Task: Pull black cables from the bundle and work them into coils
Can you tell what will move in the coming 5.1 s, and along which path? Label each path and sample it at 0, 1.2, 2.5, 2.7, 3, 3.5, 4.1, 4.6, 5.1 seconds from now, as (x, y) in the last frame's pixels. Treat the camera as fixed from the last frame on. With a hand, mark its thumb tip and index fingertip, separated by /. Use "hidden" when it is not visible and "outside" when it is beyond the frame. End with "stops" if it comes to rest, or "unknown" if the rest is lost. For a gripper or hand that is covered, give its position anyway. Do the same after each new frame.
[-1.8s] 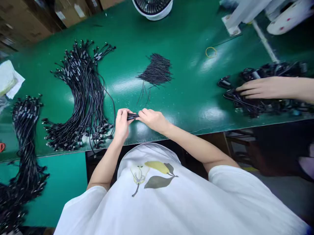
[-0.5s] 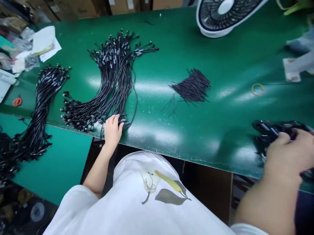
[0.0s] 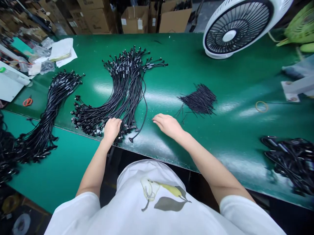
black cable: hidden (120, 105) (162, 136) (161, 133) (162, 141) (163, 146) (181, 151) (186, 155) (167, 136)
left hand: (121, 121)/(122, 123) (101, 126)/(108, 124) (160, 143)/(159, 144) (157, 134)/(157, 143) (163, 144)/(157, 151) (162, 153)/(160, 149) (179, 159)/(178, 158) (186, 166)/(179, 165) (174, 139)/(171, 140)
right hand: (154, 122)/(152, 121) (161, 141)/(157, 134) (165, 135)/(163, 128) (171, 129)/(164, 134) (170, 132)/(166, 138) (172, 136)/(169, 139) (190, 125)/(177, 130) (189, 123)/(181, 136) (187, 131)/(179, 123)

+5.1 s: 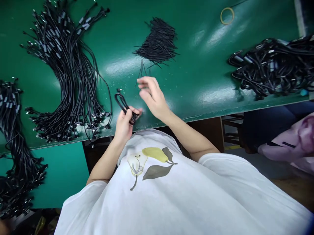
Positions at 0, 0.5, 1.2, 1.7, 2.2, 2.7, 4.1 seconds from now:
black cable: (126, 109) (118, 106) (128, 114) (135, 119) (135, 118) (136, 115) (137, 118)
left hand: (133, 109)/(134, 111) (124, 105)/(124, 106) (135, 119)/(135, 119) (135, 117)/(141, 120) (136, 112)/(137, 122) (139, 115)/(143, 119) (138, 114)/(142, 120)
right hand: (137, 95)/(132, 88) (128, 113)/(125, 111) (132, 112)/(123, 104) (140, 117)/(139, 116) (136, 111)/(133, 112) (132, 104)/(127, 100) (141, 116)/(141, 111)

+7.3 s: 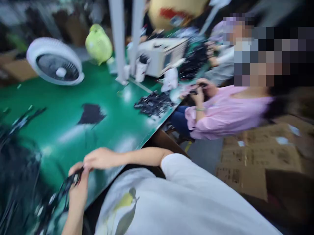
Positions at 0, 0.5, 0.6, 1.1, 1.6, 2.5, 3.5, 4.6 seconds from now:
black cable: (76, 176) (76, 170) (76, 170) (82, 162) (89, 157) (91, 155) hidden hidden
left hand: (90, 168)/(91, 165) (83, 168)/(92, 160) (84, 169)/(90, 160) (76, 163)/(76, 164) (73, 157)/(79, 161) (87, 152)/(87, 151) (74, 197)/(69, 191) unknown
right hand: (85, 167)/(88, 171) (87, 174)/(91, 165) (88, 170)/(93, 164) (98, 158)/(88, 155) (100, 154)/(96, 150) (97, 157)/(95, 150) (113, 146)/(109, 143) (12, 148)/(11, 161)

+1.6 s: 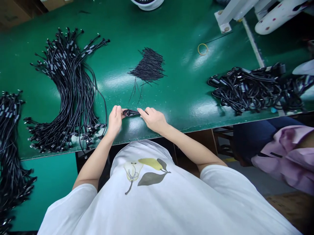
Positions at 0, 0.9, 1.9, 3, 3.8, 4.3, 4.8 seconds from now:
black cable: (104, 99) (104, 99) (104, 99) hidden (118, 85) (117, 85) (124, 93)
left hand: (120, 105)/(122, 111) (132, 108)/(132, 106) (111, 135)/(108, 128) unknown
right hand: (141, 116)/(138, 109) (138, 116)/(137, 109) (157, 115)/(154, 109) (80, 72)/(79, 84) (115, 91)/(117, 92) (115, 92)/(116, 94) (83, 111)/(85, 106)

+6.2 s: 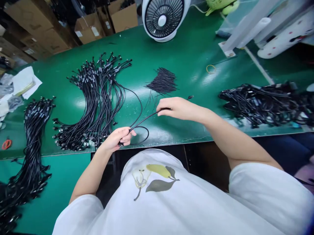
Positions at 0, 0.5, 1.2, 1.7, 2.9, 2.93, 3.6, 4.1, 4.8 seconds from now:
black cable: (141, 122) (124, 108) (135, 117) (142, 127) (150, 126) (148, 125) (142, 116) (149, 121) (149, 131)
left hand: (129, 129)/(134, 134) (98, 117)/(103, 117) (131, 118)/(135, 124) (143, 129)/(143, 139) (150, 127)/(150, 133) (148, 126)/(148, 132) (143, 119)/(143, 126) (151, 123)/(154, 123) (149, 132)/(146, 136)
right hand: (158, 114)/(157, 115) (172, 105)/(166, 106) (143, 111)/(143, 119) (142, 108)/(138, 116) (154, 105)/(152, 114) (156, 104)/(155, 112) (170, 96)/(170, 95) (172, 114)/(170, 112) (146, 133)/(148, 135)

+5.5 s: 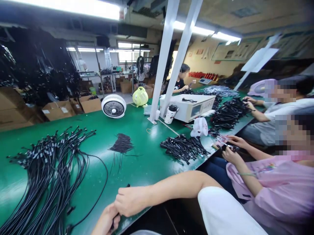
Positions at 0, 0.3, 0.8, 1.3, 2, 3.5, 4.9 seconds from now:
black cable: (118, 215) (113, 188) (109, 194) (112, 182) (109, 187) hidden hidden
left hand: (124, 201)/(120, 212) (116, 189)/(114, 192) (105, 184)/(114, 184) (119, 195)/(117, 180) (104, 182)/(107, 178) (14, 231)/outside outside
right hand: (117, 212)/(124, 206) (114, 195)/(115, 191) (112, 196)/(115, 199) (115, 186)/(116, 193) (115, 195)/(117, 193) (129, 167)/(127, 167) (70, 135)/(72, 134)

